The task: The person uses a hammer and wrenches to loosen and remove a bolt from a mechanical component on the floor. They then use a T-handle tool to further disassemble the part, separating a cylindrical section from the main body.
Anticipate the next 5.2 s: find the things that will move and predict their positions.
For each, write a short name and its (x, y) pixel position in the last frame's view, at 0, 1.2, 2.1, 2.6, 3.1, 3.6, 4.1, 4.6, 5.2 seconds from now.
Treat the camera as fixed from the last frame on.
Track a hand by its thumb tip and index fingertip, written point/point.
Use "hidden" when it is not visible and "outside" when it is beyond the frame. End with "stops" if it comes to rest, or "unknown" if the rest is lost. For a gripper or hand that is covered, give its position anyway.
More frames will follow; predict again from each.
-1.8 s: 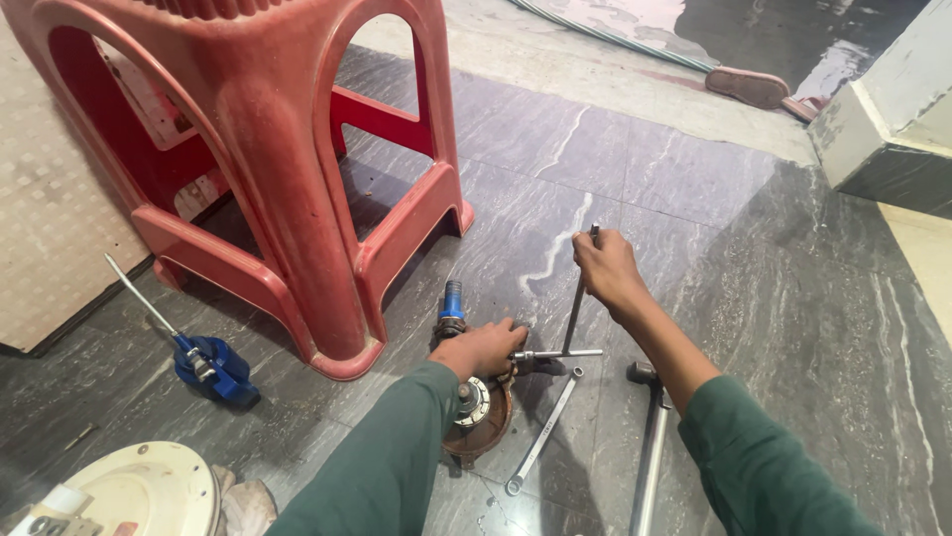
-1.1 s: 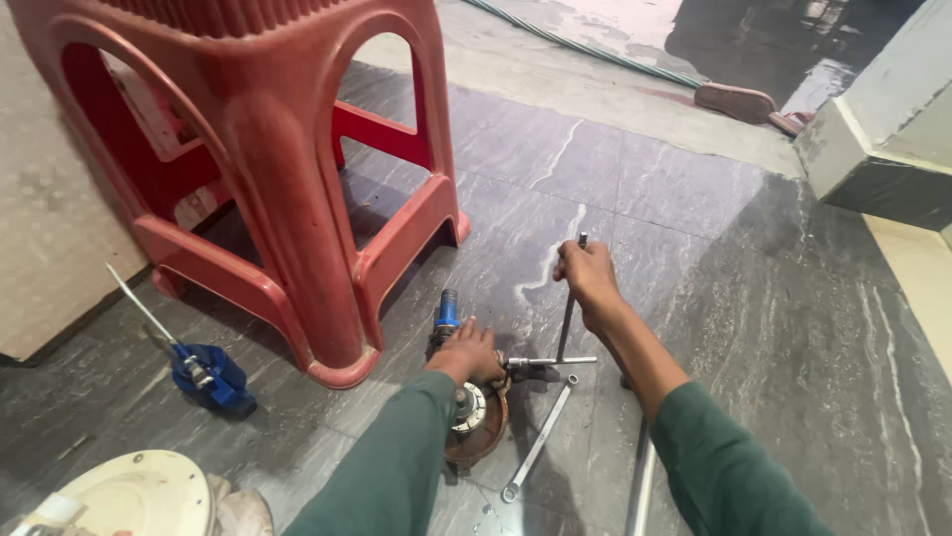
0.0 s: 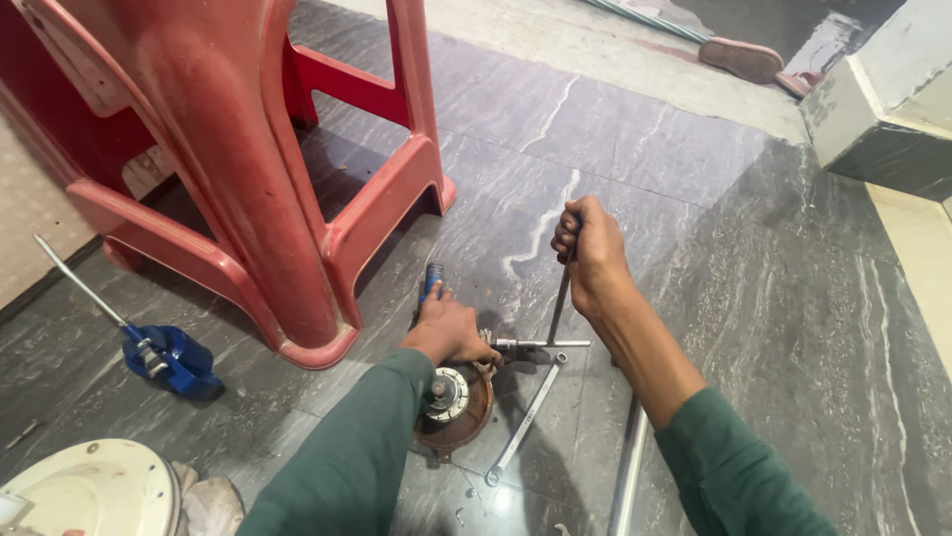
T-handle socket wrench: (559, 308) (568, 333) (554, 405) (552, 390) (545, 359) (567, 385) (570, 374) (577, 370) (576, 348)
left hand: (497, 364)/(460, 325) (496, 366)/(460, 334) (496, 363)/(462, 331) (495, 366)/(462, 333) (494, 340)/(457, 313) (500, 355)/(461, 331) (510, 348)/(508, 324) (508, 347)/(508, 327) (504, 345)/(501, 329)
right hand: (574, 202)/(581, 230) (583, 299)/(580, 334) (532, 521)/(532, 499) (516, 439)/(557, 389) (524, 391)/(552, 354) (559, 357)/(555, 381) (553, 343)/(560, 363) (561, 356)/(560, 362) (558, 334)/(565, 322)

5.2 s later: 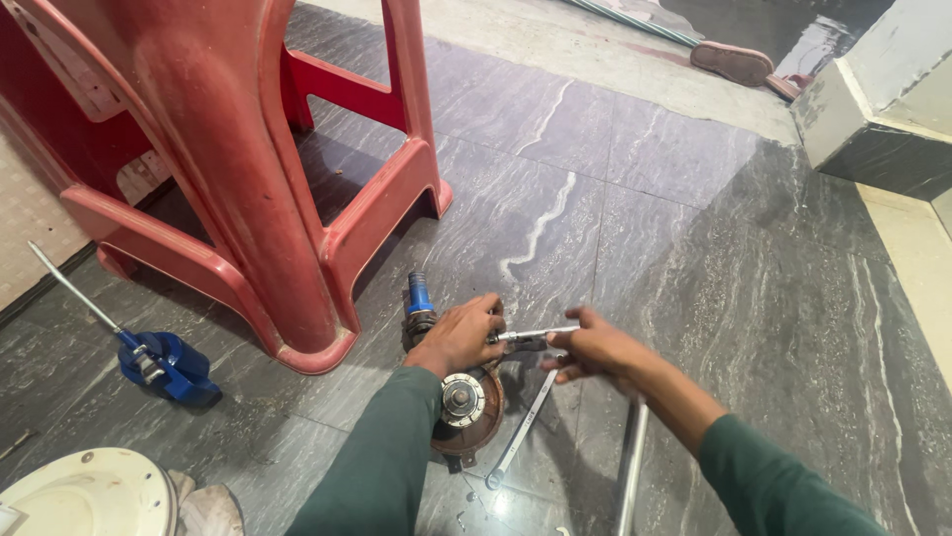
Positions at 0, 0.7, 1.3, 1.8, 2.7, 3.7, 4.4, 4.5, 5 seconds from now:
T-handle socket wrench: (574, 350) (567, 321) (553, 314) (560, 293) stops
left hand: (503, 348)/(499, 332) (503, 348)/(493, 334) (502, 347)/(499, 327) (504, 349)/(499, 332) (498, 329)/(496, 327) (502, 349)/(496, 330) stops
right hand: (557, 336)/(563, 324) (604, 264)/(565, 318) (575, 254)/(555, 305) (578, 254)/(549, 283) (579, 246)/(555, 279) (587, 192)/(559, 233) (567, 187)/(552, 224) (570, 189)/(555, 224) (576, 197)/(559, 226)

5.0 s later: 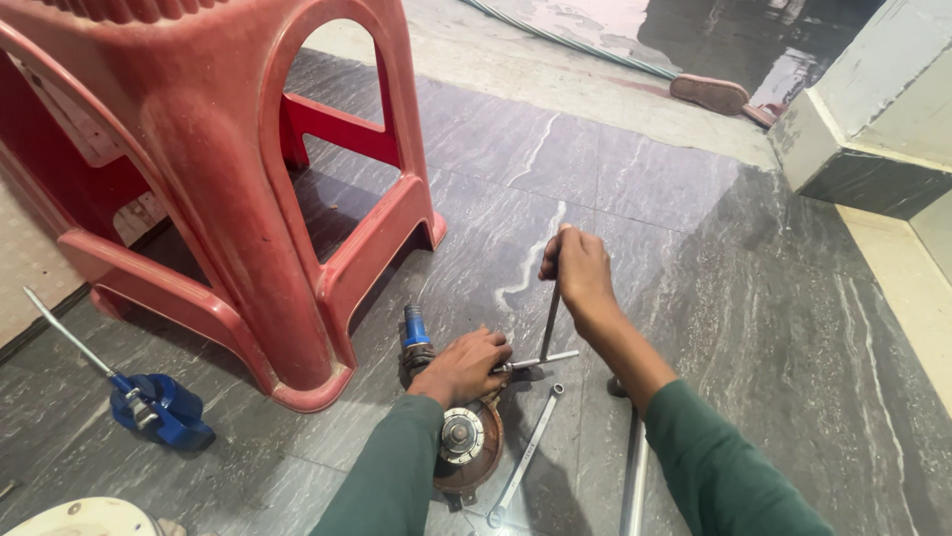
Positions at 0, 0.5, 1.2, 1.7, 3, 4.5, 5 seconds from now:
T-handle socket wrench: (550, 322) (551, 326) (547, 322) (547, 325) (553, 422) stops
left hand: (505, 377)/(502, 361) (489, 351)/(478, 353) (508, 366)/(501, 353) (503, 343)/(475, 356) (492, 367)/(495, 356) stops
right hand: (566, 228)/(550, 256) (568, 234)/(569, 260) (559, 229)/(562, 255) (562, 235)/(569, 264) (554, 376)/(560, 337) (543, 375)/(536, 367) (525, 370)/(521, 368)

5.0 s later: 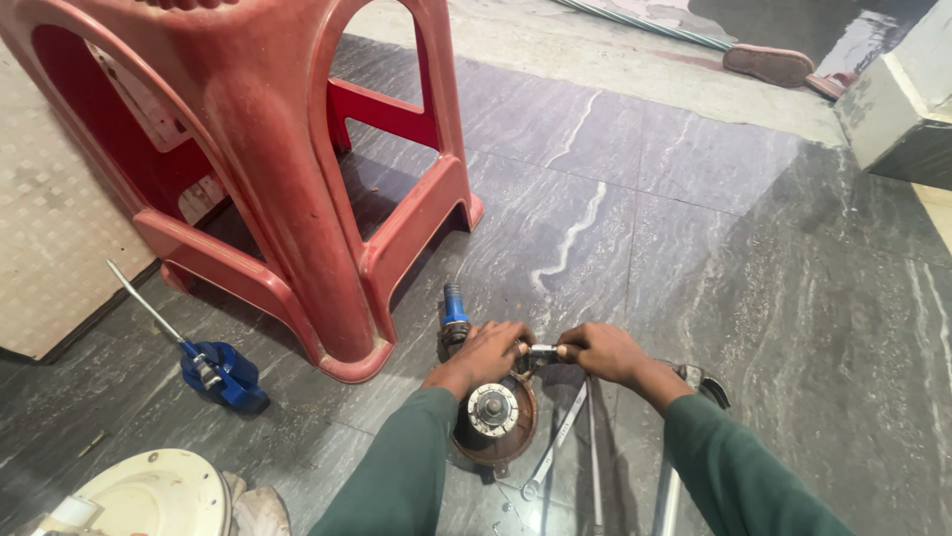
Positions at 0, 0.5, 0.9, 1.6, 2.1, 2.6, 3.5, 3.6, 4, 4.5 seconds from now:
T-handle socket wrench: (592, 409) (604, 390) (604, 390) (595, 385) (589, 377) (583, 390) (650, 441) (638, 455) stops
left hand: (524, 348)/(530, 343) (534, 360)/(531, 348) (539, 364)/(535, 342) (530, 355)/(528, 330) (530, 360)/(521, 342) (533, 362)/(527, 342) (492, 330)/(491, 321) (487, 340)/(482, 332) (495, 356)/(485, 338) (452, 401)/(455, 376)
right hand: (562, 352)/(559, 350) (556, 354)/(566, 369) (556, 350)/(567, 359) (581, 377)/(587, 384) (580, 379)/(588, 373) (577, 378)/(588, 385) (639, 402)/(648, 365) (600, 388)/(605, 337) (552, 372)/(557, 358) (581, 386)/(583, 372)

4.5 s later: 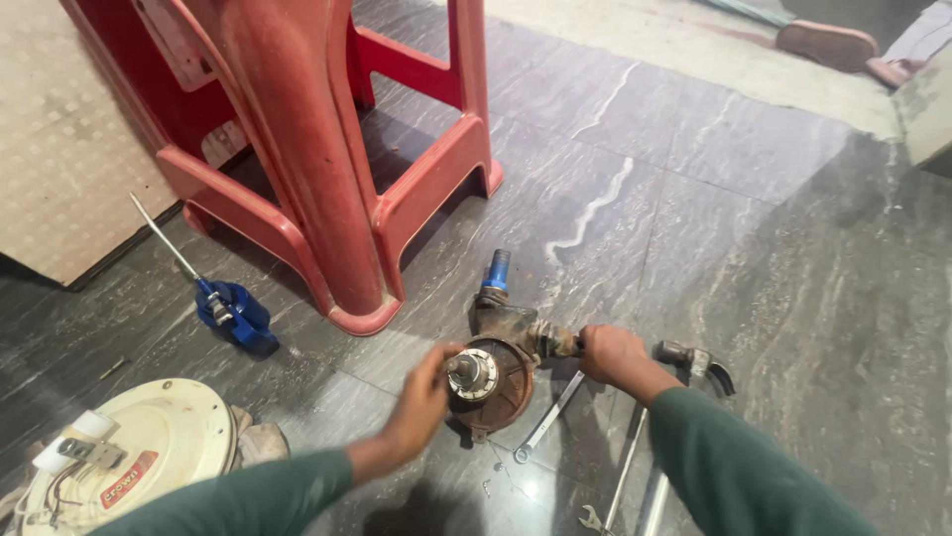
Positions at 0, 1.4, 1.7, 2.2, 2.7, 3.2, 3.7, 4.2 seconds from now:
T-handle socket wrench: (637, 430) (637, 430) (634, 427) (662, 428) (673, 425) (681, 432) (685, 416) (677, 418)
rusty pump assembly with rotor and blue nozzle: (494, 362) (516, 355) (512, 351) (511, 350) (529, 332) stops
left hand: (458, 364)/(463, 341) (578, 377)/(545, 311) (566, 386)/(546, 328) (550, 396)/(550, 335) (583, 362)/(585, 302) (580, 359)/(591, 303) (583, 362)/(589, 304) (578, 364)/(581, 296)
right hand: (588, 363)/(591, 350) (600, 421)/(626, 429) (605, 447)/(632, 403) (645, 379)/(645, 394) (640, 363)/(651, 407) (643, 366)/(653, 409) (638, 358)/(662, 402) (629, 364)/(644, 403)

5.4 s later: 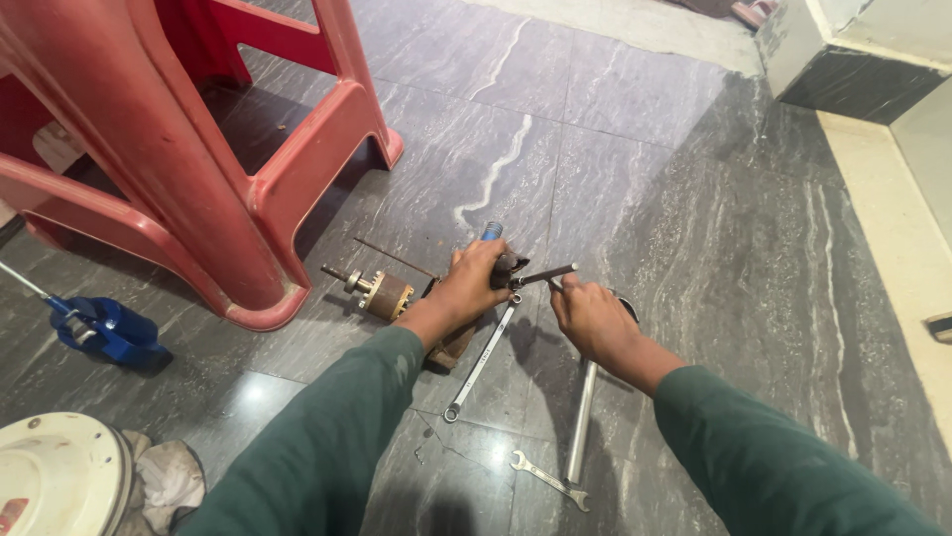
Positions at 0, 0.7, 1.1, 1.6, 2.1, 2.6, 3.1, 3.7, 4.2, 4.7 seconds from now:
T-handle socket wrench: (571, 304) (570, 296) (570, 292) (572, 288) (582, 300) (568, 398) (556, 418) (563, 391) (542, 411) (518, 417)
rusty pump assembly with rotor and blue nozzle: (445, 308) (439, 308) (440, 306) (443, 307) (439, 297) (418, 334) (435, 296) (493, 244) (490, 278) (491, 270)
left hand: (512, 296)/(507, 260) (481, 294)/(481, 244) (453, 341)/(481, 281) (445, 331)/(425, 320) (426, 317)/(419, 304) (438, 369)/(437, 357) (449, 322)/(454, 314) (529, 219)/(526, 215) (549, 253)/(551, 252) (466, 398)/(457, 415)
right hand: (557, 290)/(570, 296) (558, 285)/(569, 289) (558, 281)/(570, 285) (559, 278)/(572, 282) (561, 283)/(571, 290) (550, 379)/(557, 409) (536, 409)/(544, 423) (545, 367)/(555, 383) (519, 378)/(531, 389) (516, 367)/(518, 391)

